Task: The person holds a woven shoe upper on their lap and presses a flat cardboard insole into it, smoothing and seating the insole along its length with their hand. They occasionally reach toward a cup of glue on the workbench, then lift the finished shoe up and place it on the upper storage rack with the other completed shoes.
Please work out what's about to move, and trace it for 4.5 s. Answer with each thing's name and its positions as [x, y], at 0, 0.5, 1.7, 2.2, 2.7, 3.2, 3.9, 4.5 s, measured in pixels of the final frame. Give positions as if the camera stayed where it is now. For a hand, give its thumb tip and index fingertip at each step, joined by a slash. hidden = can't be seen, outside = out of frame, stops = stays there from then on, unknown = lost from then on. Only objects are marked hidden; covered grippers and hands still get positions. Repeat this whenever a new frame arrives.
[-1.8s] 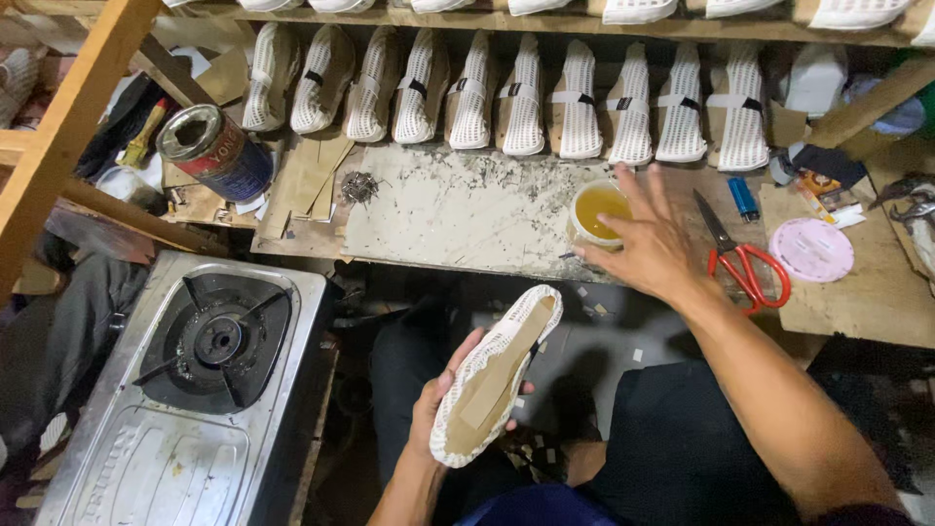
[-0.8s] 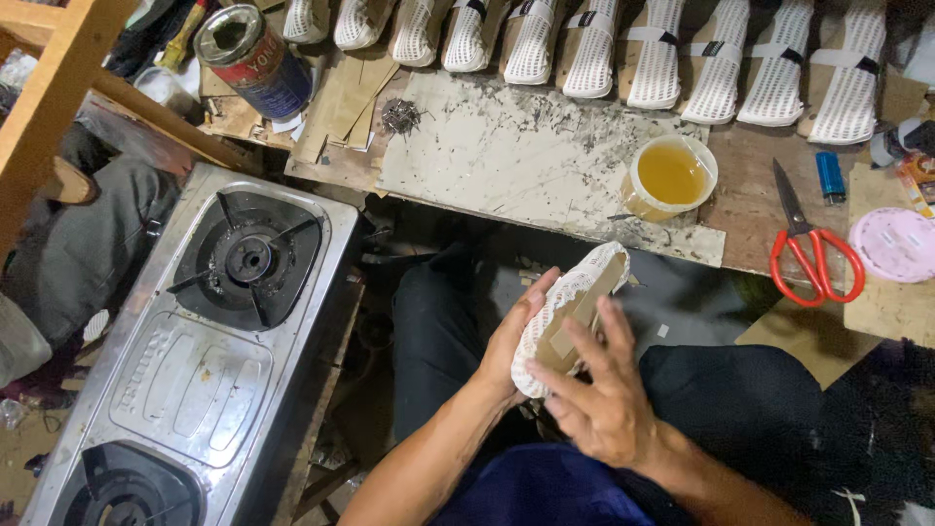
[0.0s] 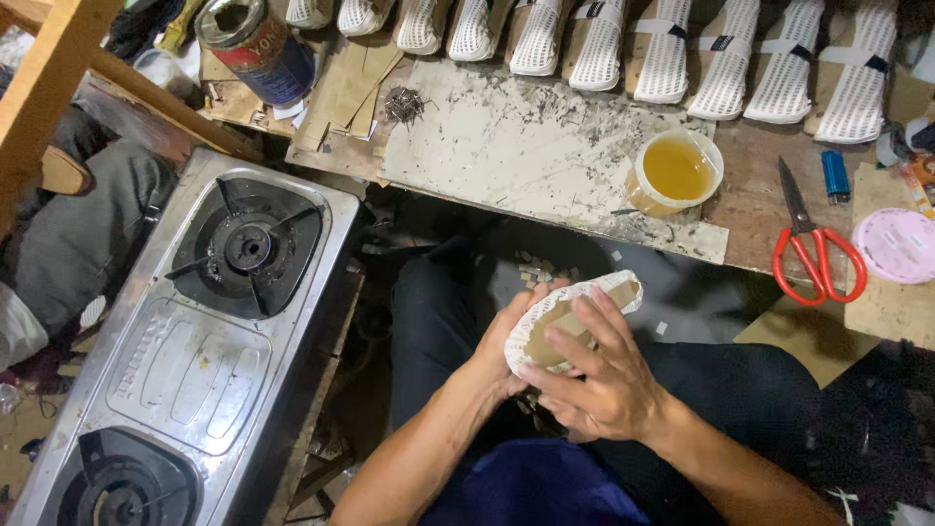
white woven shoe with cardboard insole: [570, 323] [567, 299] [526, 324] [547, 304] [564, 305] [570, 308] [529, 333] [546, 326]
left hand: [534, 288]/[569, 287] [543, 284]/[566, 248] [489, 314]/[514, 265] [521, 281]/[537, 253] [536, 284]/[551, 256] [542, 307]/[555, 260] [503, 315]/[523, 277] [517, 305]/[540, 272]
right hand: [542, 398]/[527, 374] [550, 395]/[535, 369] [646, 223]/[677, 180] [593, 335]/[578, 317] [551, 384]/[537, 351] [572, 370]/[555, 342] [641, 218]/[668, 181] [610, 316]/[600, 286]

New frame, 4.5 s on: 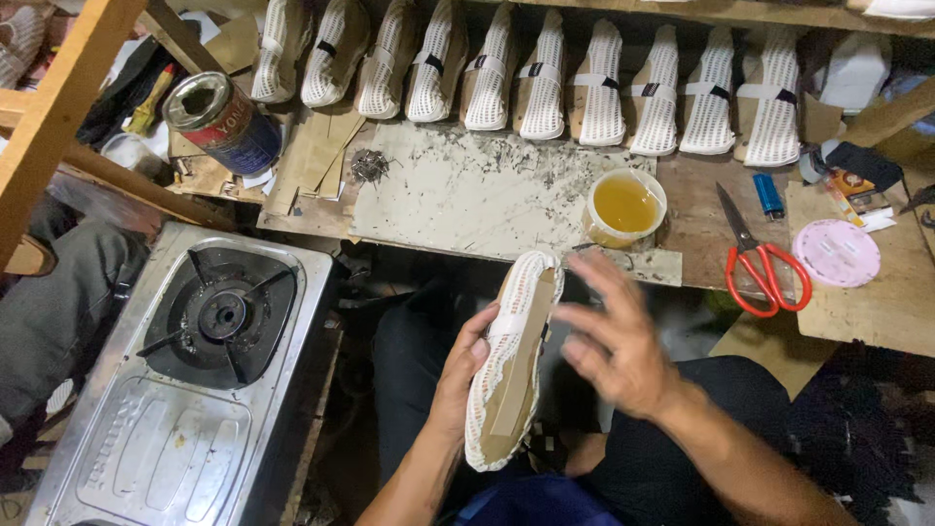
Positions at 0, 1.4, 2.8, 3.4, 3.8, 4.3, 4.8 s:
white woven shoe with cardboard insole: [513, 361] [509, 366] [481, 376] [502, 376] [497, 376] [508, 373] [510, 373]
left hand: [481, 344]/[503, 307] [482, 368]/[500, 323] [446, 355]/[479, 317] [468, 356]/[499, 320] [467, 362]/[493, 322] [480, 375]/[502, 330] [482, 371]/[504, 327]
right hand: [569, 346]/[558, 317] [526, 393]/[507, 367] [607, 240]/[627, 231] [530, 348]/[535, 281] [524, 381]/[503, 349] [564, 327]/[556, 291] [575, 315]/[570, 281]

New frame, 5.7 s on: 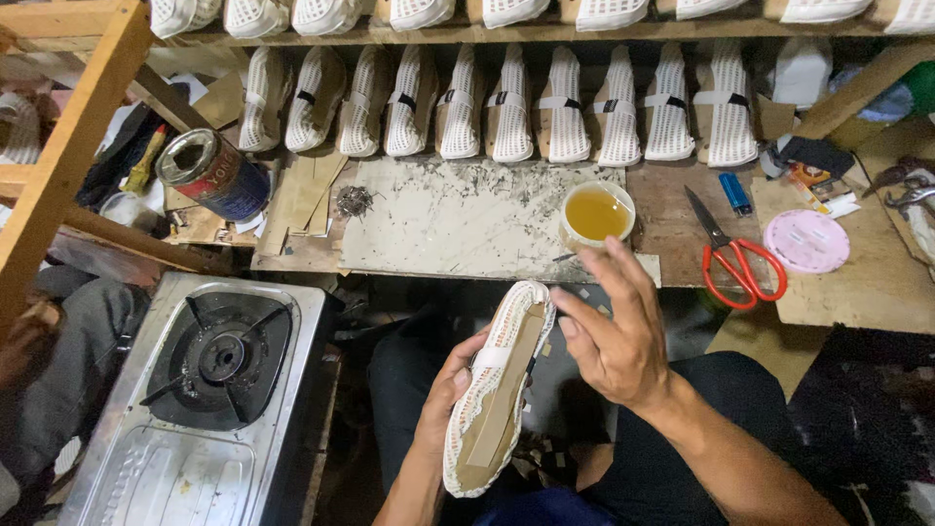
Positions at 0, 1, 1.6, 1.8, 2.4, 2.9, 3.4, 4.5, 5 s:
white woven shoe with cardboard insole: [498, 389] [465, 354] [504, 406] [489, 396] [494, 341] [504, 342] [498, 372] [508, 345] [487, 371]
left hand: [466, 370]/[493, 335] [433, 371]/[423, 297] [461, 397]/[518, 370] [453, 399]/[491, 362] [466, 357]/[471, 304] [478, 358]/[475, 308] [469, 379]/[480, 330] [482, 351]/[487, 312] [459, 371]/[469, 335]
right hand: [560, 324]/[551, 297] [537, 403]/[523, 334] [566, 276]/[573, 250] [566, 261]/[588, 222] [513, 447]/[493, 403] [516, 449]/[496, 405] [567, 252]/[588, 210] [520, 424]/[500, 397] [571, 265]/[584, 229]

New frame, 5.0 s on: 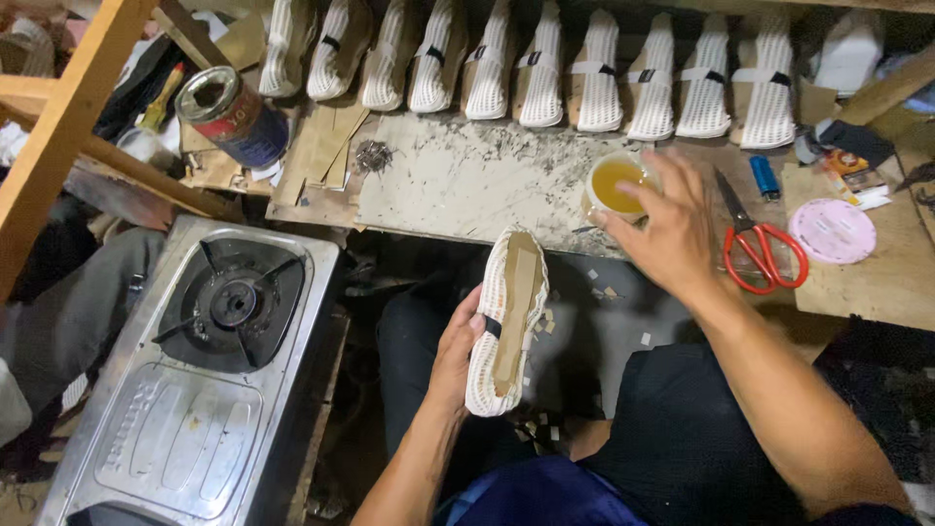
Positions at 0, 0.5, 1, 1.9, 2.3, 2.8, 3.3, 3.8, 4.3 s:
white woven shoe with cardboard insole: [505, 323] [504, 330] [516, 323] [544, 330] [547, 342] [517, 353] [519, 346] [510, 346] [508, 355]
left hand: [479, 320]/[490, 288] [479, 325]/[492, 292] [491, 321]/[504, 284] [517, 318]/[536, 295] [518, 350]/[531, 301] [487, 350]/[505, 310] [487, 344]/[507, 303] [475, 346]/[498, 304] [470, 365]/[495, 309]
right hand: [601, 223]/[617, 188] [605, 230]/[628, 191] [572, 349]/[562, 341] [542, 426]/[521, 406] [590, 332]/[579, 285] [619, 211]/[641, 170] [588, 291]/[582, 285] [586, 317]/[545, 294] [567, 290]/[542, 257]

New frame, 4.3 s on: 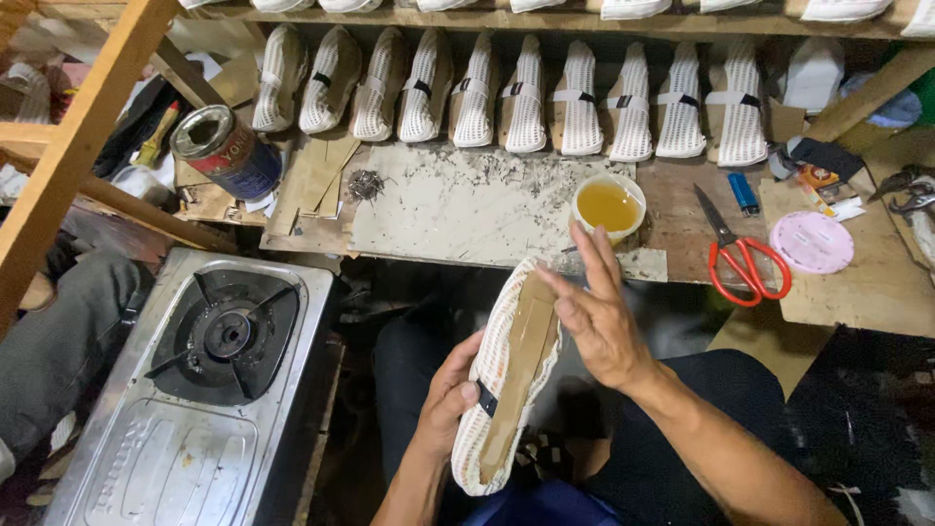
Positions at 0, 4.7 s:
left hand: [470, 388]/[492, 332] [227, 136]/[265, 80]

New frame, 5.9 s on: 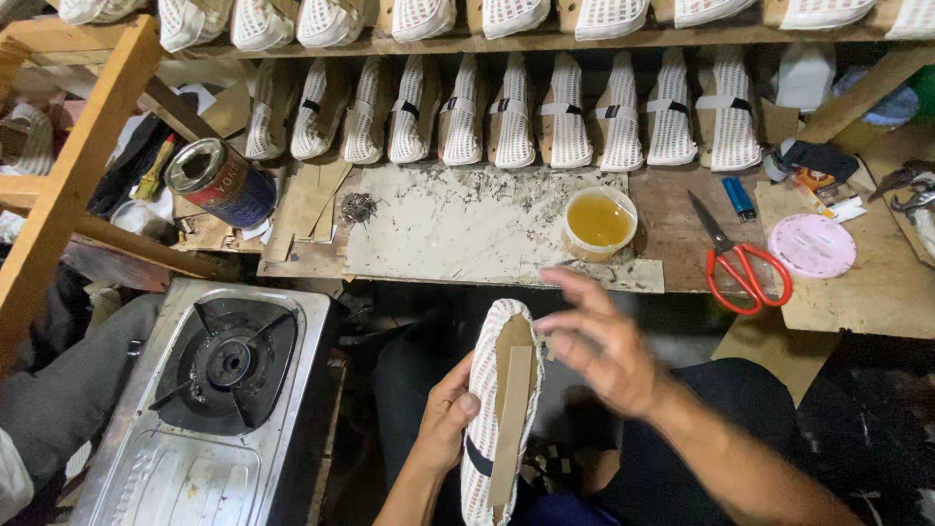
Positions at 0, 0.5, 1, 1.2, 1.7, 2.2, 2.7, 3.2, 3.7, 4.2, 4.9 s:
white woven shoe with cardboard insole: [500, 413] [514, 415] [504, 414] [479, 403] [492, 406] [504, 396] [511, 398] [510, 411] [464, 375] [491, 379] [509, 368]
left hand: [471, 400]/[491, 349] [492, 393]/[508, 348] [477, 378]/[501, 346] [448, 374]/[477, 342] [468, 380]/[479, 340] [483, 370]/[496, 330] [493, 369]/[501, 330] [495, 385]/[508, 340] [426, 366]/[463, 343] [462, 379]/[476, 335] [487, 377]/[487, 330]
right hand: [560, 343]/[547, 335] [548, 366]/[520, 337] [537, 386]/[516, 365] [562, 297]/[565, 271] [581, 265]/[596, 219] [551, 378]/[535, 352] [528, 417]/[507, 387] [538, 389]/[518, 367] [566, 284]/[575, 264] [582, 270]/[596, 278] [520, 431]/[498, 402]

